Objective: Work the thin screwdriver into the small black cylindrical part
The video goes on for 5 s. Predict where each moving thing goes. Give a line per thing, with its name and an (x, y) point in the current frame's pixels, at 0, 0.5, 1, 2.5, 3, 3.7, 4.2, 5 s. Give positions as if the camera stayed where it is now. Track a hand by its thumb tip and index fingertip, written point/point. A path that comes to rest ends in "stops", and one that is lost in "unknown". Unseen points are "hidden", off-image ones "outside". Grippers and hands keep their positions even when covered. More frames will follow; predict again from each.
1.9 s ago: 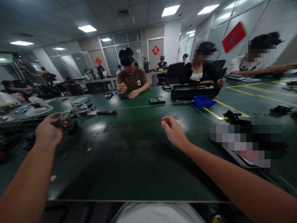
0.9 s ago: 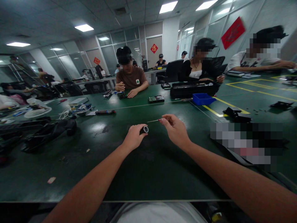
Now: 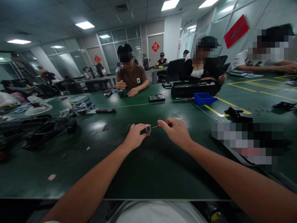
thin screwdriver with red handle: (159, 126) (159, 125) (160, 124) (161, 124) (160, 125) (162, 120) stops
small black cylindrical part: (146, 130) (146, 130) (146, 129) (147, 130) (147, 131) (144, 127) (128, 126) (104, 124)
left hand: (149, 134)/(151, 126) (148, 133)/(150, 125) (148, 133)/(150, 125) (150, 134)/(151, 126) (149, 135)/(152, 127) (149, 128)/(148, 124) (156, 136)/(157, 133) (109, 117)/(109, 118)
right hand: (159, 120)/(166, 130) (161, 119)/(160, 125) (162, 120)/(161, 119) stops

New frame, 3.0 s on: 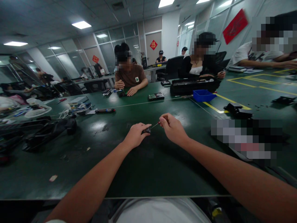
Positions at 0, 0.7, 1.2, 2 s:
small black cylindrical part: (147, 130) (143, 126) (127, 125) (103, 124)
left hand: (149, 134)/(152, 125) (148, 127)/(147, 123) (155, 134)/(156, 132) (108, 117)/(107, 118)

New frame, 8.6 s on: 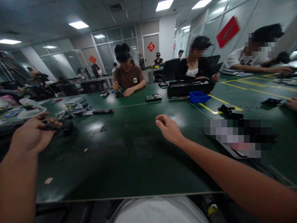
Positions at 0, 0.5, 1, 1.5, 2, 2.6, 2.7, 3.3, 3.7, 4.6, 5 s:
small black cylindrical part: (48, 125) (124, 121) (142, 131) stops
left hand: (55, 125)/(57, 114) (128, 126)/(128, 112) (145, 135)/(147, 128) stops
right hand: (156, 121)/(155, 120) (155, 120)/(157, 125) (161, 117)/(160, 121) (159, 117)/(157, 120) (157, 120)/(156, 123) (158, 120)/(156, 119) (158, 118)/(157, 119) (160, 115)/(159, 118) (155, 121)/(157, 123) (157, 121)/(155, 120) (162, 113)/(162, 118)

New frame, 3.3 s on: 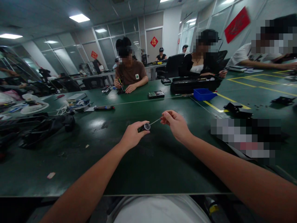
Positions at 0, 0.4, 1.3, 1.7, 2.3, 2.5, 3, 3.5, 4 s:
right hand: (163, 112)/(162, 115) (159, 118)/(160, 121) (160, 118)/(158, 117) (166, 110)/(165, 115) (162, 114)/(161, 117) (160, 115)/(162, 121) (162, 117)/(159, 118) (161, 116)/(160, 117) (163, 113)/(162, 116)

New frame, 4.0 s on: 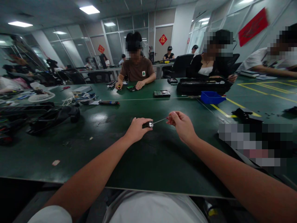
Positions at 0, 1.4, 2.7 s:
small round metal insert: (151, 125) (152, 128) (161, 131)
right hand: (171, 112)/(169, 115) (167, 116)/(165, 119) (168, 115)/(166, 117)

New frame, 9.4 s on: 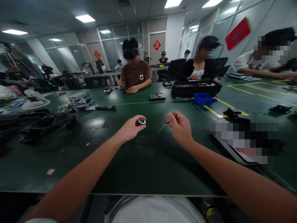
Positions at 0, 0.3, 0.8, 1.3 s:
small black cylindrical part: (141, 122) (149, 128) (146, 128) (147, 128)
left hand: (145, 126)/(146, 120) (153, 133)/(154, 127) (150, 132)/(151, 124) (150, 133)/(151, 125)
right hand: (169, 114)/(167, 120) (172, 112)/(168, 114) (165, 115)/(163, 117) (162, 117)/(165, 123)

